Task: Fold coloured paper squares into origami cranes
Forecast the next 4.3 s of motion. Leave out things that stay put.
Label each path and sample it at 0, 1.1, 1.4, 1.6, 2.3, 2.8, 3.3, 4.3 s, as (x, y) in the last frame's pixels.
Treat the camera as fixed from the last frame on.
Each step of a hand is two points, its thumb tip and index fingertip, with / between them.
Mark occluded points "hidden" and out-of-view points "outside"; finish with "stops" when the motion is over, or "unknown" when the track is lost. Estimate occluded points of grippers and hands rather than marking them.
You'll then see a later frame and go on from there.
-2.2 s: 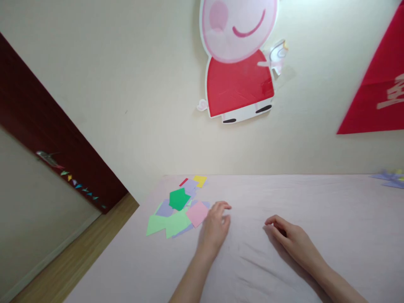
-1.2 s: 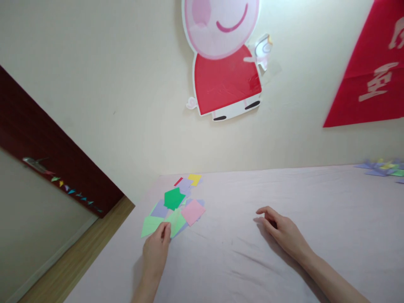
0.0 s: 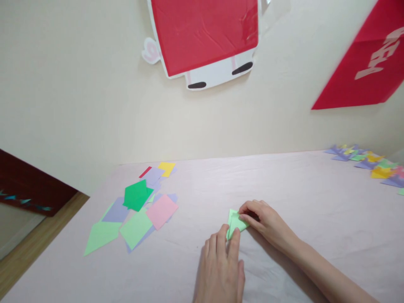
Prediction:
light green paper square: (235, 222) (234, 221) (235, 220) (236, 220) (240, 219) (240, 221) (238, 222) (241, 229)
left hand: (234, 261)/(238, 231) (238, 254)/(243, 229) (239, 253)/(244, 230) (239, 252)/(244, 229) (238, 249)/(244, 231) (230, 248)/(236, 242) (216, 254)/(225, 246) (252, 264)/(240, 230)
right hand: (242, 214)/(242, 219) (239, 210)/(237, 215) (241, 211)/(239, 217) (241, 211)/(238, 217) (248, 222)/(243, 215) (264, 219)/(251, 204) (262, 217)/(250, 210) (263, 240)/(240, 236)

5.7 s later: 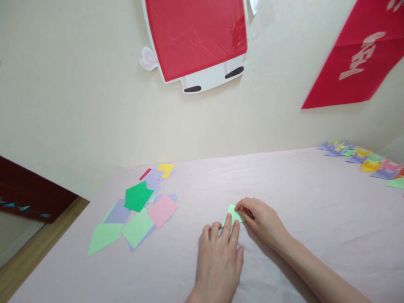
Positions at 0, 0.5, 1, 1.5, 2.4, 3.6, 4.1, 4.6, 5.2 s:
left hand: (243, 246)/(239, 222) (242, 245)/(238, 225) (226, 241)/(224, 233) (223, 240)/(222, 215) (231, 246)/(231, 217) (248, 255)/(236, 223) (251, 253)/(237, 224) (245, 251)/(234, 229) (228, 233)/(225, 213)
right hand: (241, 210)/(237, 213) (241, 218)/(237, 213) (258, 218)/(243, 209) (247, 220)/(239, 206) (244, 217)/(246, 225) (235, 207)/(235, 210) (236, 211)/(232, 209) (246, 220)/(232, 209) (264, 224)/(243, 199)

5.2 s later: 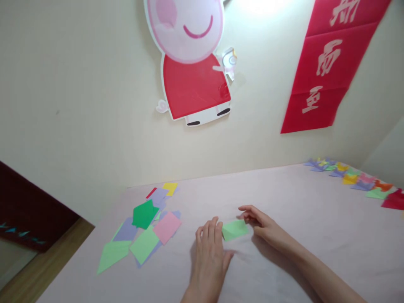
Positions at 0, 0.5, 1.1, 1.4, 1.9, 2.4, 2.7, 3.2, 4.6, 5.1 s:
light green paper square: (235, 229) (240, 229) (238, 229) (236, 233) (235, 240) (231, 234) (231, 234) (232, 234) (237, 234) (239, 236)
left hand: (228, 246)/(224, 226) (233, 234)/(241, 225) (225, 232)/(237, 234) (239, 252)/(240, 235) (235, 256)/(230, 228) (262, 288)/(242, 244) (263, 289)/(242, 243) (263, 288)/(241, 244) (236, 269)/(230, 252) (234, 245)/(233, 232)
right hand: (259, 235)/(239, 213) (256, 236)/(238, 222) (250, 229)/(237, 233) (246, 229)/(239, 236) (239, 229)/(235, 231) (236, 225)/(234, 229) (236, 225)/(233, 228) (236, 225)/(233, 229) (254, 233)/(236, 223) (256, 243)/(236, 226)

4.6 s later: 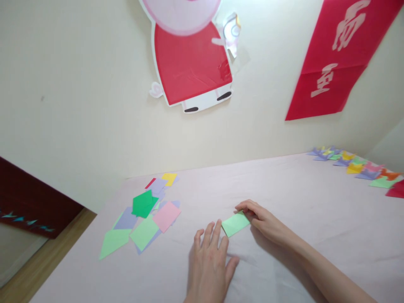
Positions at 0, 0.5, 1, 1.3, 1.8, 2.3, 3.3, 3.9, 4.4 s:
light green paper square: (235, 223) (238, 224) (238, 226) (238, 227) (240, 227) (228, 208) (231, 214) (230, 209) (231, 213)
left hand: (234, 256)/(228, 240) (232, 233)/(232, 220) (231, 235)/(233, 224) (230, 236)/(234, 225) (235, 237)/(237, 233) (220, 202)/(219, 206) (233, 214)/(231, 208) (231, 210)/(230, 210) (230, 210)/(230, 212)
right hand: (253, 222)/(235, 212) (255, 232)/(235, 215) (248, 224)/(238, 219) (246, 223)/(242, 224) (245, 221)/(247, 227) (240, 208)/(237, 198) (237, 210)/(235, 212) (236, 209)/(237, 214) (236, 209)/(237, 210)

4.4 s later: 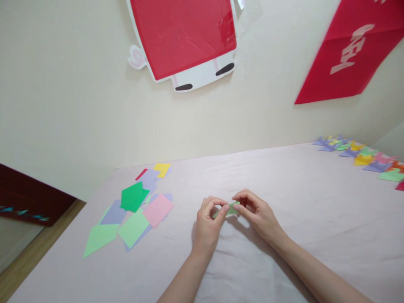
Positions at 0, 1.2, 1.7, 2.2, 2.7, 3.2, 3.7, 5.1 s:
light green paper square: (229, 209) (229, 211) (229, 211) (228, 210) (228, 197) (233, 204) stops
left hand: (227, 206)/(227, 207) (227, 207)/(227, 209) (227, 207)/(226, 209) (225, 206)/(225, 208) (229, 206)/(228, 213) (227, 208)/(227, 214) (229, 210)/(231, 214) (239, 209)/(235, 210)
right hand: (234, 205)/(235, 205) (234, 206)/(237, 209) (234, 206)/(236, 209) (234, 207)/(237, 208) (235, 212)/(233, 215) (236, 210)/(232, 206) (235, 209)/(235, 211) (236, 200)/(239, 206)

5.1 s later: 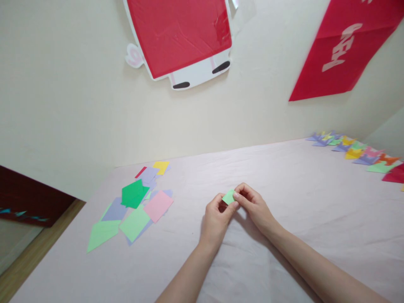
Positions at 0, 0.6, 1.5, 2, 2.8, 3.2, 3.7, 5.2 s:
light green paper square: (229, 198) (231, 199) (232, 203) (233, 205) (231, 204) (228, 206) (230, 204) (226, 209)
left hand: (236, 202)/(233, 203) (234, 203)/(232, 210) (232, 205)/(232, 213) (234, 206)/(232, 214) (233, 202)/(229, 213) (228, 199)/(229, 204) (226, 196)/(227, 208) (218, 201)/(224, 200)
right hand: (233, 193)/(237, 199) (234, 194)/(236, 199) (231, 201)/(231, 202) (232, 200)/(235, 201) (233, 195)/(232, 199) (231, 199)/(234, 204) (233, 195)/(236, 202) (234, 207)/(230, 213)

